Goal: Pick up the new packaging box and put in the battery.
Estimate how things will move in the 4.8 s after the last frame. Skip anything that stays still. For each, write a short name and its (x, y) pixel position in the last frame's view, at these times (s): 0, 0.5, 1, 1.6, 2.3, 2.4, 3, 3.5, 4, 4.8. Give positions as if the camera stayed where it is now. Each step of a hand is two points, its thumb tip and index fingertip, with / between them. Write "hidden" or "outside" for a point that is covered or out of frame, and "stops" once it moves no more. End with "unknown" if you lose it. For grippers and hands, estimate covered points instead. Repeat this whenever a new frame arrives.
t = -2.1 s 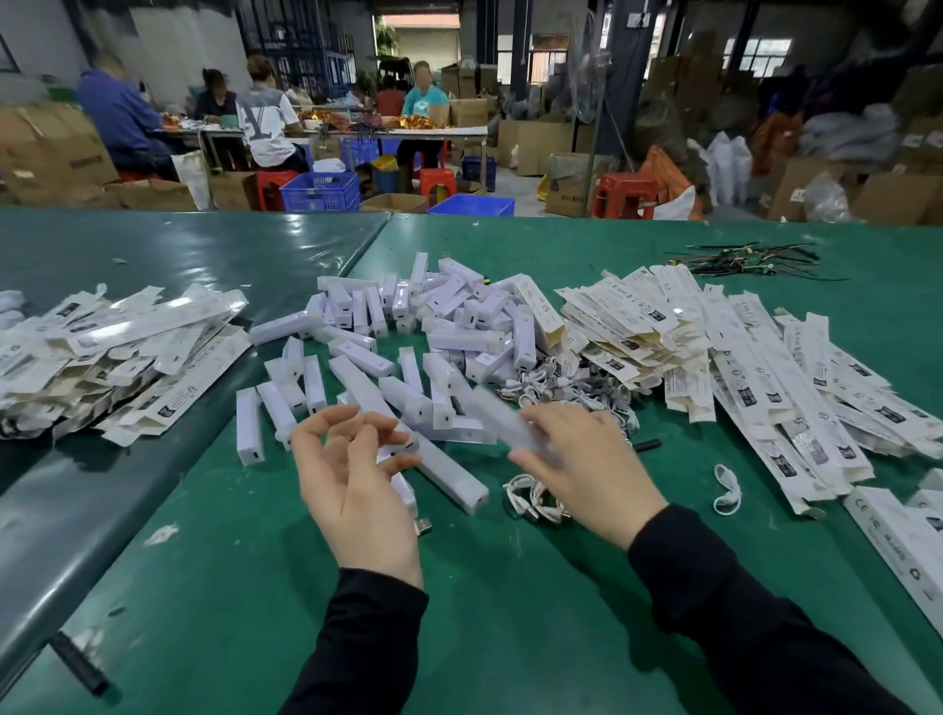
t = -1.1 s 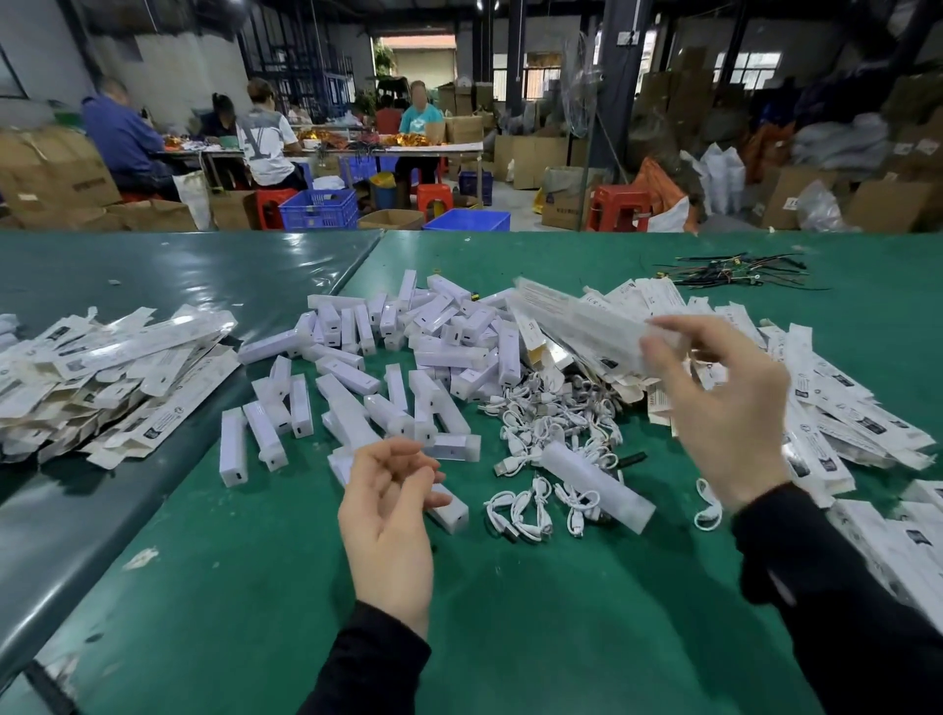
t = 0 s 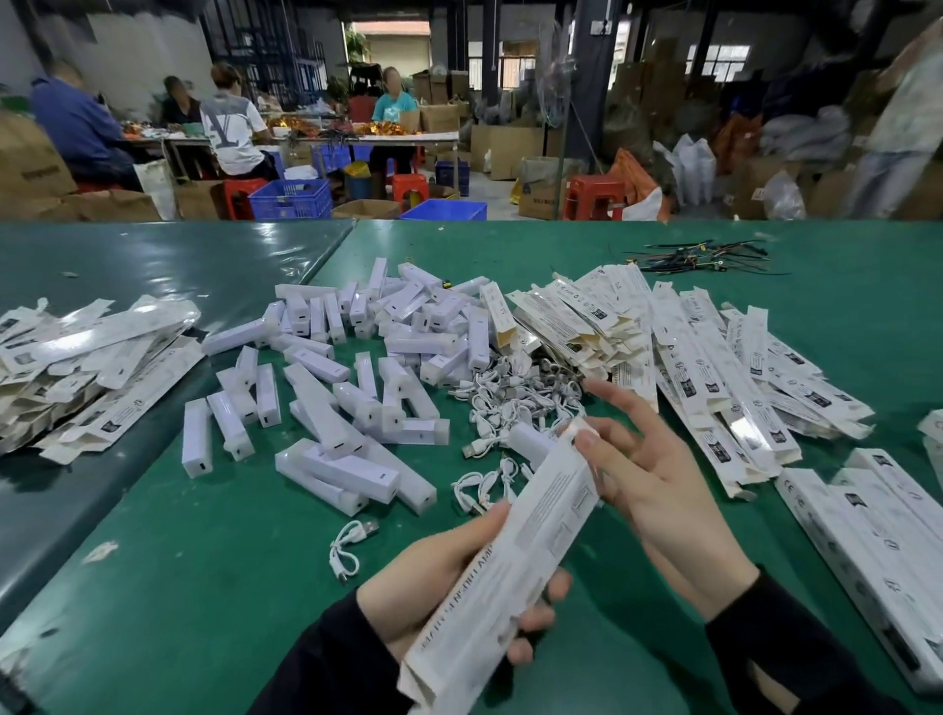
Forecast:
white rectangular battery stick: (532, 444) (532, 444) (532, 444) (532, 444) (532, 444) (532, 444) (532, 444) (532, 444) (532, 444) (560, 451)
long white packaging box: (504, 572) (519, 563) (539, 568) (547, 567) (548, 592) (545, 592) (549, 616) (514, 615) (406, 503) (417, 501)
left hand: (524, 497)/(590, 537) (570, 552)/(536, 505) (515, 498)/(523, 443) (535, 507)/(521, 447) (539, 516)/(522, 451) (541, 515)/(522, 452) (557, 554)/(545, 497) (555, 534)/(512, 474) (457, 457)/(513, 463) (445, 435)/(485, 432)
right hand: (574, 437)/(577, 386) (525, 490)/(548, 423) (539, 490)/(536, 423) (515, 484)/(494, 442) (532, 490)/(514, 452) (538, 494)/(517, 457) (539, 471)/(514, 478) (542, 475)/(519, 476) (540, 484)/(531, 472) (570, 475)/(583, 451)

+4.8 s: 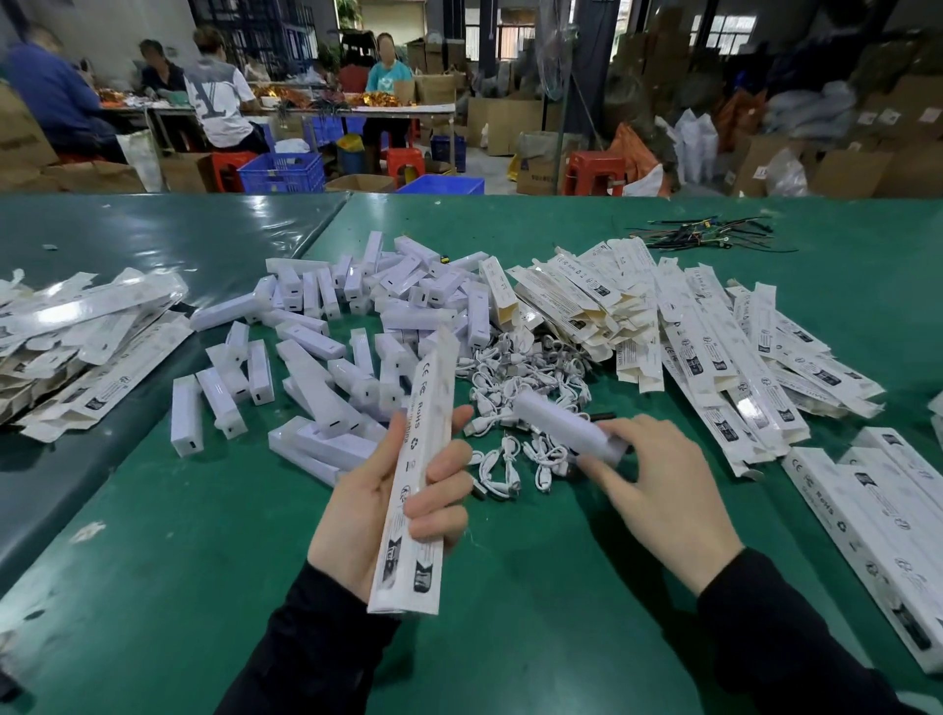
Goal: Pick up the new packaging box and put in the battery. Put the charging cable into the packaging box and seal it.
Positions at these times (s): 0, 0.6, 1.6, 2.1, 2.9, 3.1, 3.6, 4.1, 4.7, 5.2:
white rectangular battery stick: (567, 427) (622, 373) (590, 424) (589, 440) (597, 452) hidden hidden hidden hidden hidden
long white packaging box: (417, 479) (500, 540) (478, 594) (485, 600) (495, 592) (484, 584) (474, 575) (444, 572) (444, 574) (449, 577)
coiled white charging cable: (547, 460) (547, 460) (547, 460) (547, 460) (547, 460) (547, 460) (547, 460) (547, 466) (516, 510) (508, 493)
left hand: (447, 410)/(488, 408) (516, 456)/(570, 506) (552, 521)/(547, 489) (561, 577)/(536, 492) (572, 599)/(547, 508) (562, 574)/(539, 488) (548, 535)/(525, 464) (497, 485)/(472, 469) (512, 502)/(480, 474) (522, 507)/(485, 481)
right hand: (574, 453)/(587, 429) (658, 383)/(650, 363) (612, 395)/(600, 397) (607, 407)/(595, 416) (582, 423)/(558, 413) (549, 444)/(510, 442) (565, 421)/(551, 445) (551, 481)/(538, 447) (528, 481)/(522, 463) (488, 537)/(503, 460)

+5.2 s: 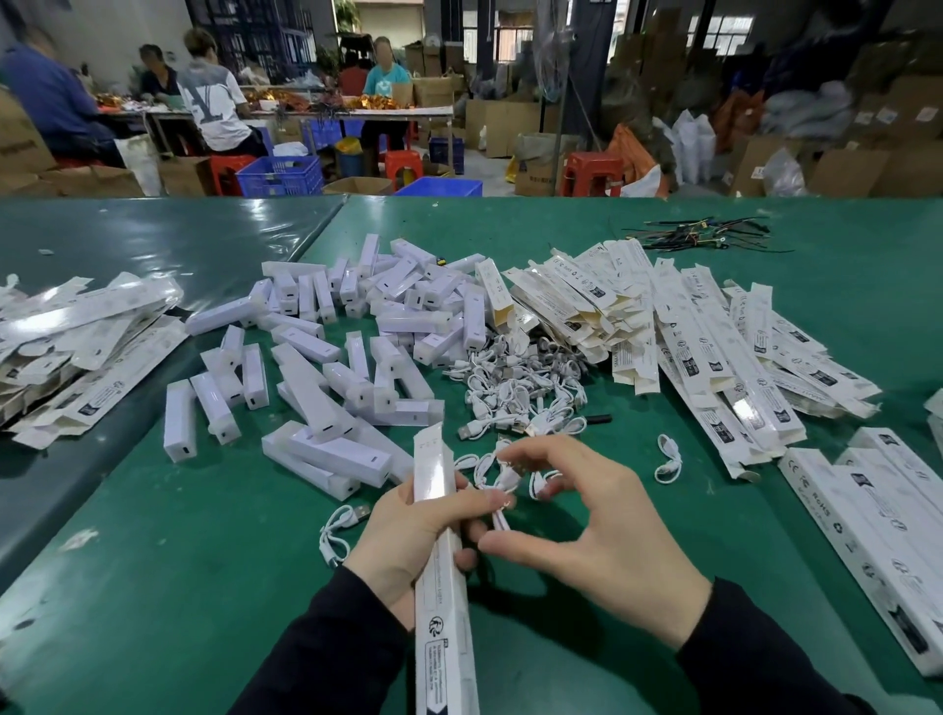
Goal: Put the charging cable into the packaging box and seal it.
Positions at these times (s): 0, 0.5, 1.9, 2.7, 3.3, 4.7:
long white packaging box: (442, 582) (438, 565) (502, 588) (509, 573) (506, 577) (503, 567)
coiled white charging cable: (501, 497) (507, 477) hidden hidden hidden hidden
left hand: (515, 511)/(479, 484) (504, 488)/(483, 473) (575, 578)/(569, 575) (565, 562)/(574, 503) (566, 554)/(573, 502) (564, 516)/(549, 455)
right hand: (481, 542)/(496, 464) (511, 480)/(506, 453) (540, 500)/(531, 501) (559, 492)/(541, 519) (532, 512)/(515, 515) (541, 480)/(538, 451)

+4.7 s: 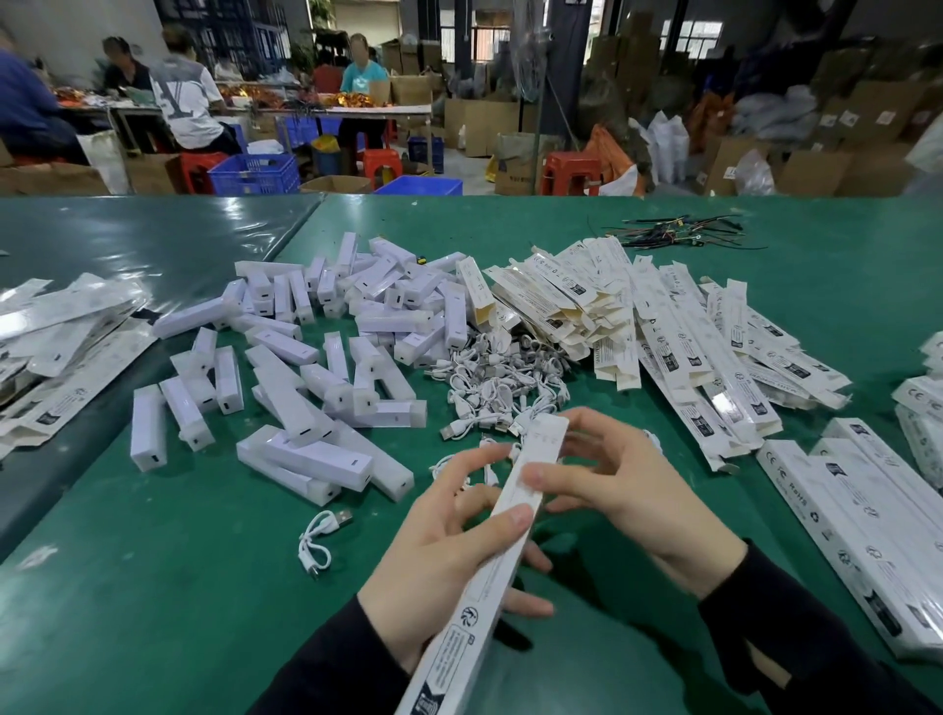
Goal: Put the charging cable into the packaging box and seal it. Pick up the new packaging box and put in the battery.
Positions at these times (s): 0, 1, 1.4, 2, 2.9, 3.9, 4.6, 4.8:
long white packaging box: (489, 570) (546, 570) (503, 577) (486, 588) (765, 473) (808, 527) stops
long white packaging box: hidden hidden hidden hidden (658, 320) (650, 318) (420, 430) (466, 468)
left hand: (550, 516)/(534, 454) (535, 515)/(528, 411) (561, 541)/(534, 461) (544, 540)/(498, 494) (428, 434)/(432, 416) (389, 460)/(402, 437) (412, 440)/(446, 397) (482, 481)/(484, 433)
right hand: (526, 480)/(523, 450) (537, 436)/(512, 425) (544, 431)/(499, 440) (516, 465)/(486, 467) (748, 465)/(767, 399) (665, 336)/(639, 327) (483, 586)/(469, 604) (504, 484)/(497, 500)

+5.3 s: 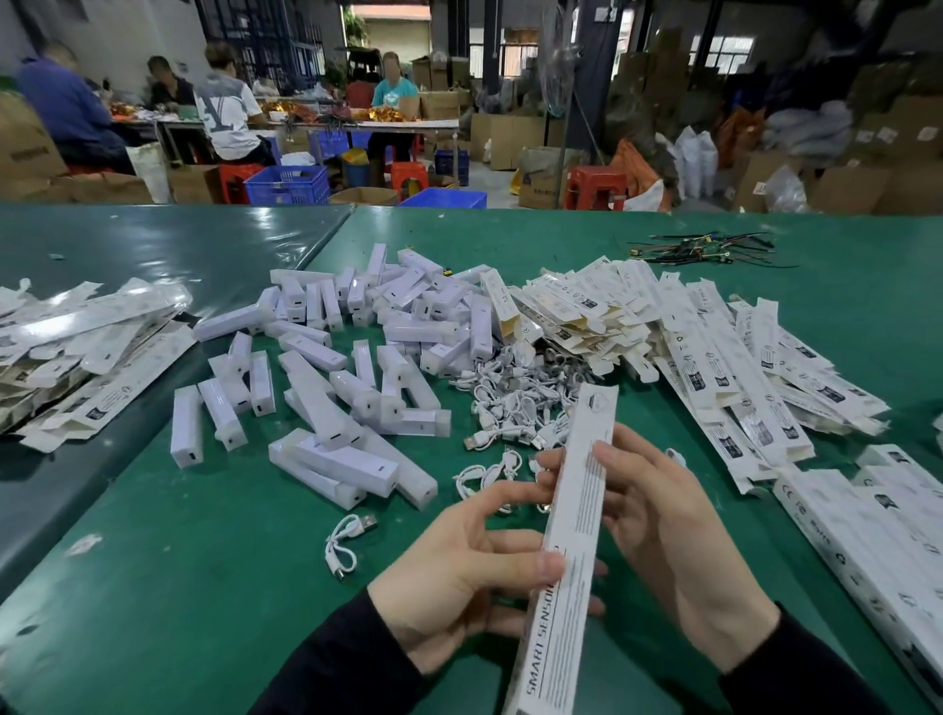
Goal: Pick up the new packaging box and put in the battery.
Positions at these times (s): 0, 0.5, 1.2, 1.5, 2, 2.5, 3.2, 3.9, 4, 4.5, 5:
long white packaging box: (567, 553) (503, 558) (536, 570) (539, 577) (553, 586) (535, 591) (532, 601) (490, 604) (460, 606) (424, 438) (390, 476)
white rectangular battery stick: (399, 470) (399, 470) (399, 470) (399, 470) (399, 470) (399, 470) (399, 470) (399, 470) (399, 470) (419, 472) (435, 473)
left hand: (573, 584)/(563, 509) (529, 489)/(558, 463) (531, 509)/(554, 468) (540, 520)/(533, 441) (555, 538)/(554, 457) (549, 526)/(554, 475) (557, 540)/(528, 484) (542, 536)/(527, 491) (535, 528)/(524, 488) (386, 405)/(419, 394) (382, 408)/(382, 413)
right hand: (578, 450)/(560, 430) (569, 465)/(540, 428) (570, 475)/(556, 429) (565, 467)/(553, 426) (549, 493)/(529, 439) (529, 504)/(540, 470) (555, 482)/(528, 476) (544, 486)/(514, 480) (545, 481)/(513, 481) (461, 545)/(510, 508) (420, 498)/(417, 502)

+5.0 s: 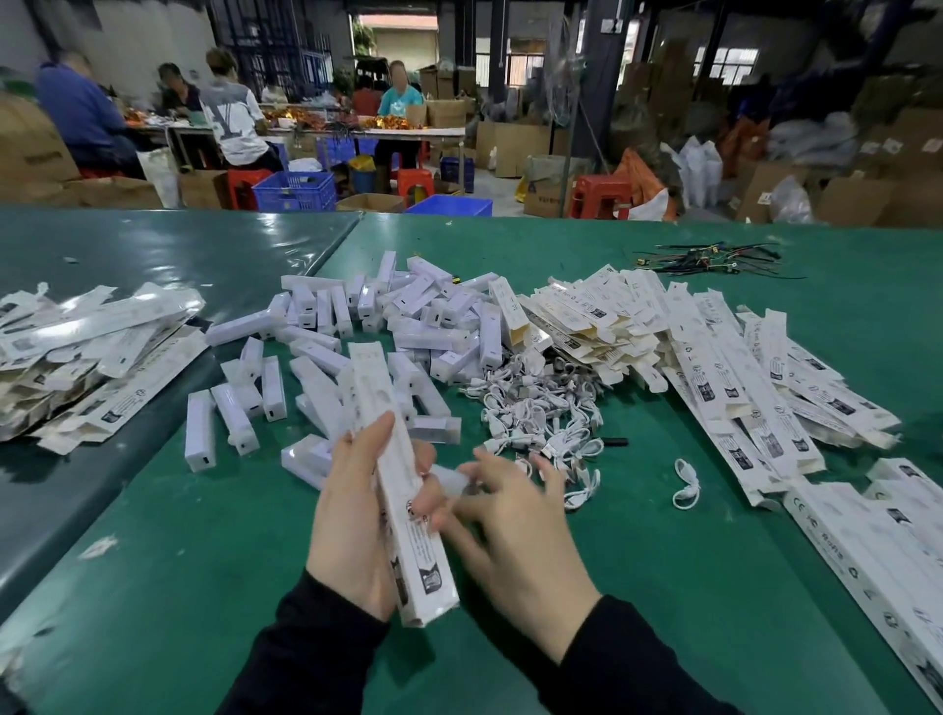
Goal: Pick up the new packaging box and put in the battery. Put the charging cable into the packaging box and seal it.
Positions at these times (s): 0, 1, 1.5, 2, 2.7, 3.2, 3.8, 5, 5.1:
long white packaging box: (402, 484) (483, 577) (476, 583) (470, 588) (472, 584) (443, 561) (430, 560) (474, 614) (476, 617)
white rectangular battery stick: (446, 481) (605, 420) (600, 405) (599, 417) hidden hidden hidden hidden hidden
coiled white charging cable: (579, 486) (579, 486) (579, 486) (579, 486) (579, 486) (573, 478) (508, 494) (573, 501) hidden
left hand: (397, 417)/(396, 421) (535, 469)/(560, 459) unknown
right hand: (432, 506)/(427, 509) (641, 403)/(629, 392) (640, 385)/(624, 357) (628, 396)/(608, 364) (537, 418)/(500, 468) (542, 477)/(558, 489) (484, 549)/(487, 431) (556, 480)/(543, 471) (558, 492)/(549, 487)

